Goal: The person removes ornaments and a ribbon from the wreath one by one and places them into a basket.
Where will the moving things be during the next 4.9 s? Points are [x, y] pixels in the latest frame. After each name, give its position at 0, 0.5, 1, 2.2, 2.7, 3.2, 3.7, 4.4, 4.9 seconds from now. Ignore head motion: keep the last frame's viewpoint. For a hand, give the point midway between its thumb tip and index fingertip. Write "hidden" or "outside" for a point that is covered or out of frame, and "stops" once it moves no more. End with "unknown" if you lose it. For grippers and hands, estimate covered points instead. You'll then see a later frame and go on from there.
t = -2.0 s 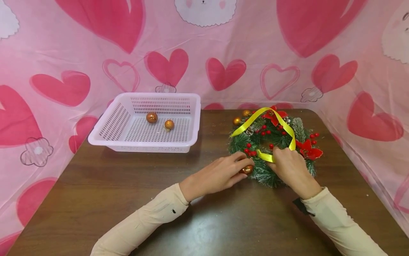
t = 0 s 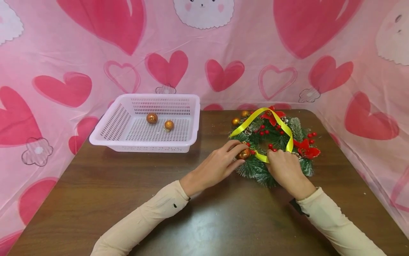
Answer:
shiny copper ball ornament: [244, 153] [214, 138] [178, 134] [139, 120] [135, 118] [135, 117] [172, 119] stops
green Christmas wreath: [272, 147] [269, 151] [266, 153] stops
left hand: [248, 156] [217, 139] [179, 134] [136, 123] [132, 119] [132, 118] [131, 122] [136, 123] [144, 115]
right hand: [272, 165] [277, 172] [280, 172] [281, 173] [283, 174] stops

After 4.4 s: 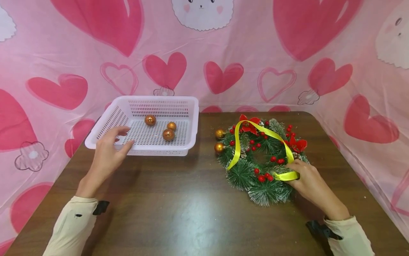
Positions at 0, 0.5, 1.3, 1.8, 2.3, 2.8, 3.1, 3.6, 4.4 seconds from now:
left hand: [128, 136] [138, 128] [179, 134] [199, 139] [214, 140] [221, 144] [222, 147] [224, 154] [225, 149]

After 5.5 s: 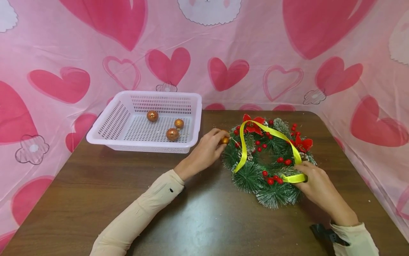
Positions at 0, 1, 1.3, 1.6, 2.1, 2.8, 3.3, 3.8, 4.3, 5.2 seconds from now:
small gold ball ornament: [225, 140] [215, 126] [208, 119] [200, 114] [187, 106] [182, 109] [184, 112] [184, 117] [183, 130] [183, 130]
left hand: [228, 141] [219, 126] [211, 119] [203, 113] [188, 106] [183, 107] [184, 110] [185, 116] [186, 117] [218, 131]

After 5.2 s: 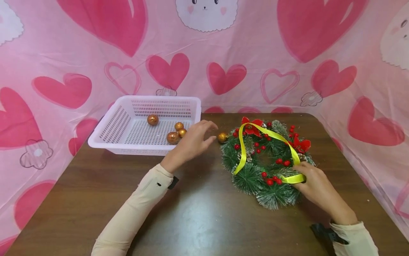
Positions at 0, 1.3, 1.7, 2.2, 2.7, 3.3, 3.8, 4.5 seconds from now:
left hand: [217, 133] [228, 141] [225, 143] [224, 143] [225, 141] [227, 138] stops

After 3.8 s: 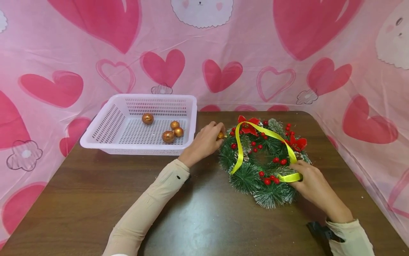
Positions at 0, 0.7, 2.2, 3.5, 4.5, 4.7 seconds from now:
small gold ball ornament: [220, 135] [220, 133] [222, 126] [168, 126] [145, 122] [143, 123]
left hand: [224, 136] [223, 135] [225, 127] [170, 125] [147, 121] [144, 122]

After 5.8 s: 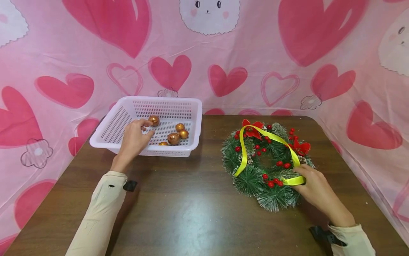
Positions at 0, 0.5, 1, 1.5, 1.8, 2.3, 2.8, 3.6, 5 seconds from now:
yellow satin ribbon: [269, 135] [269, 135] [269, 135] [269, 135] [269, 135] [271, 136] [273, 137] [278, 135] [276, 123]
left hand: [150, 128] [156, 126] [193, 129] [239, 139] [246, 144] [248, 150] [248, 151] [245, 137] [228, 130]
right hand: [294, 180] [294, 179] [294, 179] [307, 158] [300, 161] [299, 160] [302, 161] [313, 153] [310, 132]

